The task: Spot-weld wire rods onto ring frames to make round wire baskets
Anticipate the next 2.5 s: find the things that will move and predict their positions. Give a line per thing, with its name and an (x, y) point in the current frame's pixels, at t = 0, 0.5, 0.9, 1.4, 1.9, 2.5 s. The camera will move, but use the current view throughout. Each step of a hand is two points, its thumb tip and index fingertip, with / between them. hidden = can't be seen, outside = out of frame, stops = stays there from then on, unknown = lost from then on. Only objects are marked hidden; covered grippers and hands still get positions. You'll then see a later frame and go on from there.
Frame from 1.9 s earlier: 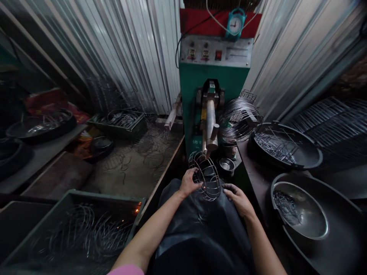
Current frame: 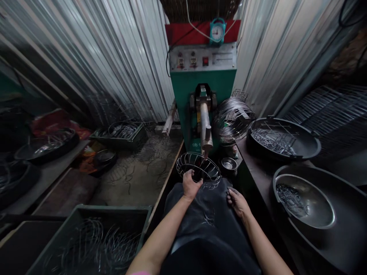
round wire basket: (198, 170) (199, 170) (194, 173) (192, 178) (197, 187) (197, 182)
left hand: (201, 179)/(195, 172) (202, 179)/(196, 174) (194, 178)/(187, 176) (188, 183)/(183, 183) (191, 190)/(187, 190) (192, 182)/(190, 185)
right hand: (228, 190)/(228, 188) (229, 189)/(229, 186) (228, 188)/(228, 186) (229, 191)/(230, 188) (231, 196)/(232, 192) (230, 190)/(230, 188)

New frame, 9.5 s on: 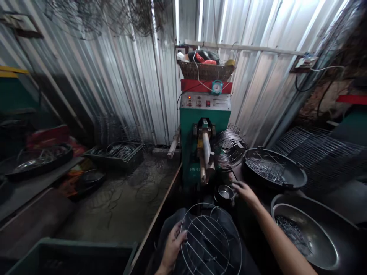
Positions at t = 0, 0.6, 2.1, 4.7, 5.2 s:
round wire grid frame: (210, 241) (205, 238) (209, 239) hidden (200, 225)
thin wire ring: hidden (260, 156) (272, 200) hidden (199, 211)

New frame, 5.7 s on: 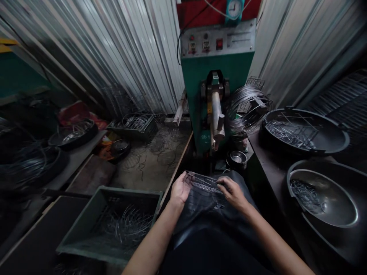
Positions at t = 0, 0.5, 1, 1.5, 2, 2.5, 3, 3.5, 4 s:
round wire grid frame: (204, 188) (202, 190) (208, 176) (215, 165) (218, 160) stops
thin wire ring: (204, 180) (203, 177) (208, 166) (215, 157) (218, 154) stops
right hand: (219, 184)/(217, 185) (213, 176)/(212, 178) (215, 165)/(214, 167) (222, 158)/(223, 161) (224, 154)/(226, 158) (223, 152)/(225, 156) (223, 151)/(225, 154) (222, 151)/(225, 154) (229, 155)/(230, 158)

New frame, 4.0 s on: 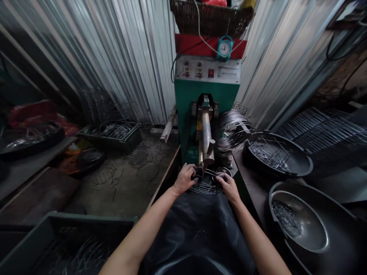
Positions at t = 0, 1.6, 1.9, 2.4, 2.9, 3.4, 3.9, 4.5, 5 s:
flat metal spacer bar: hidden hidden hidden hidden hidden (263, 212) (251, 200) (229, 181) (220, 181)
left hand: (196, 178)/(194, 178) (194, 187)/(192, 172) (200, 196)/(198, 177) (212, 200)/(206, 182) (213, 196)/(207, 185) (212, 196)/(207, 187) (212, 199)/(210, 189) (215, 189)/(209, 186) (209, 190)/(201, 188)

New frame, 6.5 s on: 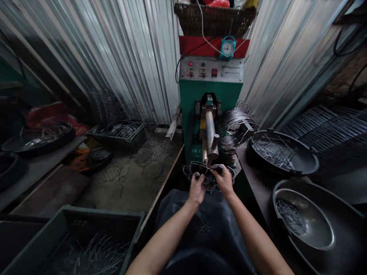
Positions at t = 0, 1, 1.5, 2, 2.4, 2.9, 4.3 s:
round wire grid frame: (204, 176) (206, 178) (210, 180) (206, 178) stops
thin wire ring: (204, 170) (207, 173) (210, 176) (206, 174) stops
flat metal spacer bar: (216, 169) (237, 181) (232, 184) (223, 175) (220, 170) (230, 174) (241, 176)
left hand: (204, 176)/(199, 176) (220, 190)/(214, 185) (217, 187)/(210, 184) (209, 181)/(204, 181) (209, 177)/(204, 178) (199, 176)/(194, 179) (204, 185)/(195, 179)
right hand: (211, 170)/(213, 169) (235, 181)/(234, 178) (226, 185)/(226, 180) (217, 176)/(218, 173) (215, 172)/(217, 169) (226, 176)/(228, 173) (235, 174)/(234, 173)

